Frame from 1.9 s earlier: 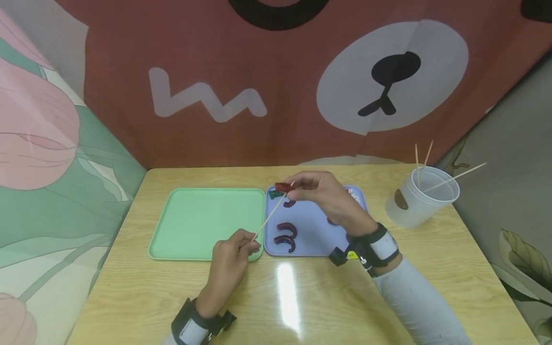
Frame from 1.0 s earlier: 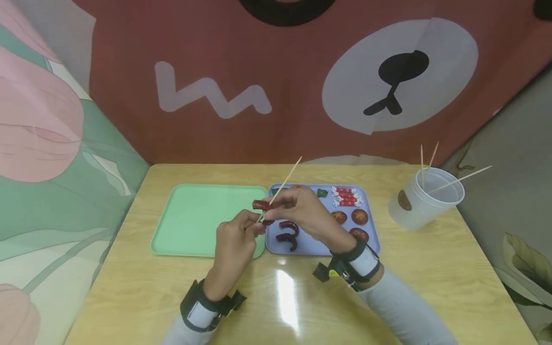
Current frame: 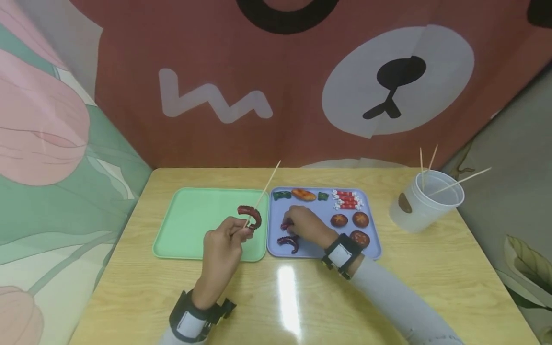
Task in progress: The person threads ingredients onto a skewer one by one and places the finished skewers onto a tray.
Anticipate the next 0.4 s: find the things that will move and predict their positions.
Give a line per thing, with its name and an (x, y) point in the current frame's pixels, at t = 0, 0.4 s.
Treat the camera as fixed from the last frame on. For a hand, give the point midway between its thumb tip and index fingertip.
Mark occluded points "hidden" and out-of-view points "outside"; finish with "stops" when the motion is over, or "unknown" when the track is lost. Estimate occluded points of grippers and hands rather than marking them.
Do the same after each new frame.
dark red curved toy tentacle: (288, 227) (297, 191)
right hand: (287, 229) (293, 193)

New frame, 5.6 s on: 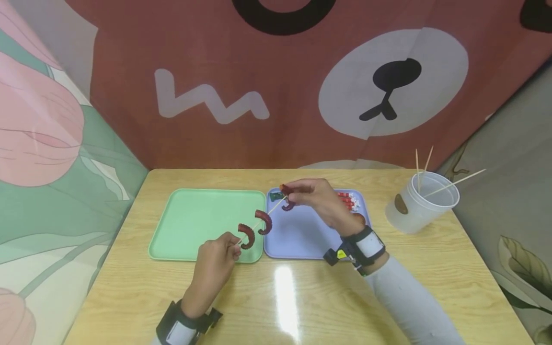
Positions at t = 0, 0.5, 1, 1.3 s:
wooden skewer: (260, 221) (264, 219) (242, 214) (190, 216)
dark red curved toy tentacle: (248, 232) (255, 228) (236, 222) (187, 221)
dark red curved toy tentacle: (266, 218) (272, 213) (252, 205) (197, 203)
dark red curved toy tentacle: (289, 195) (283, 200) (262, 191) (203, 190)
left hand: (241, 246) (246, 242) (228, 237) (184, 236)
right hand: (287, 193) (282, 198) (284, 195) (297, 198)

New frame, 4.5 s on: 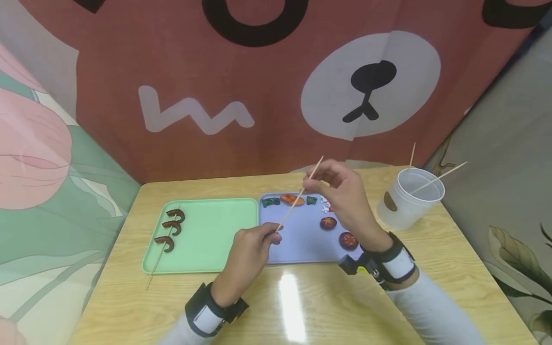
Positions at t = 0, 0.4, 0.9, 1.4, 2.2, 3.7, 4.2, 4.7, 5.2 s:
wooden skewer: (299, 196) (269, 202) (261, 207) (269, 213) (281, 223) (275, 220) (274, 219) (274, 219) (278, 216)
round brown toy mushroom: (328, 223) (328, 223) (325, 222) (315, 191) (307, 185) (301, 183) stops
left hand: (283, 232) (258, 238) (253, 245) (258, 250) (265, 258) (258, 255) (257, 254) (258, 255) (266, 253)
right hand: (308, 182) (322, 225) (325, 230) (315, 191) (306, 185) (300, 182) stops

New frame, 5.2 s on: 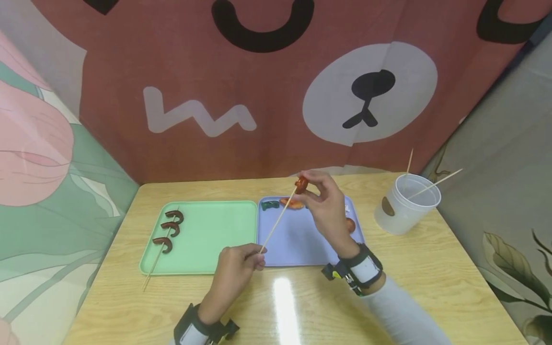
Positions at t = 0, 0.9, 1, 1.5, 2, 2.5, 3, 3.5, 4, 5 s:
wooden skewer: (279, 218) (274, 202) (274, 192) (272, 186) (252, 211) (259, 211) (266, 221) (274, 220) (271, 220) (270, 221)
round brown toy mushroom: (301, 185) (289, 183) (274, 197) (259, 211) (240, 231) (246, 231) (253, 237) stops
round brown toy mushroom: (348, 225) (348, 225) (348, 225) (348, 225) (346, 223) (346, 217) (329, 187) (307, 188) (305, 190) (299, 193)
left hand: (266, 255) (257, 232) (259, 227) (254, 221) (234, 241) (240, 243) (247, 248) stops
right hand: (299, 186) (286, 183) (275, 192) (273, 203) (345, 224) (345, 217) (330, 183) (308, 180) (306, 182) (298, 187)

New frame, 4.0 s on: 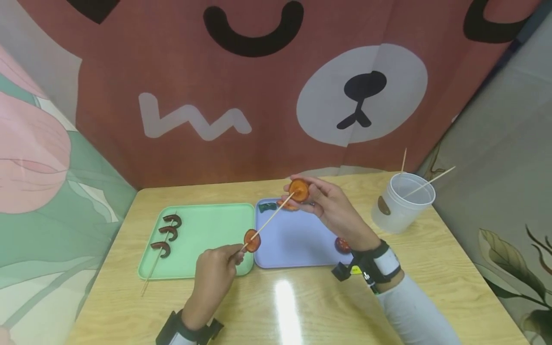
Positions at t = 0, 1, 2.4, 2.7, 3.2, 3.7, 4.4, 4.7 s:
wooden skewer: (267, 221) (266, 222) (241, 220) (238, 219) (241, 218) (255, 223) (270, 222) (273, 224)
round brown toy mushroom: (252, 241) (252, 241) (228, 238) (224, 240) (226, 240) (240, 242) (253, 242) (258, 246)
round brown toy mushroom: (298, 190) (292, 193) (242, 219) (237, 220) (239, 221) (254, 224) (268, 224) (271, 228)
round brown toy mushroom: (343, 245) (343, 245) (343, 245) (340, 242) (335, 226) (312, 197) (298, 189) (298, 190)
left hand: (245, 252) (244, 252) (222, 249) (217, 252) (221, 251) (234, 253) (247, 253) (253, 258)
right hand: (300, 182) (292, 187) (330, 229) (339, 252) (333, 228) (313, 195) (302, 191) (302, 195)

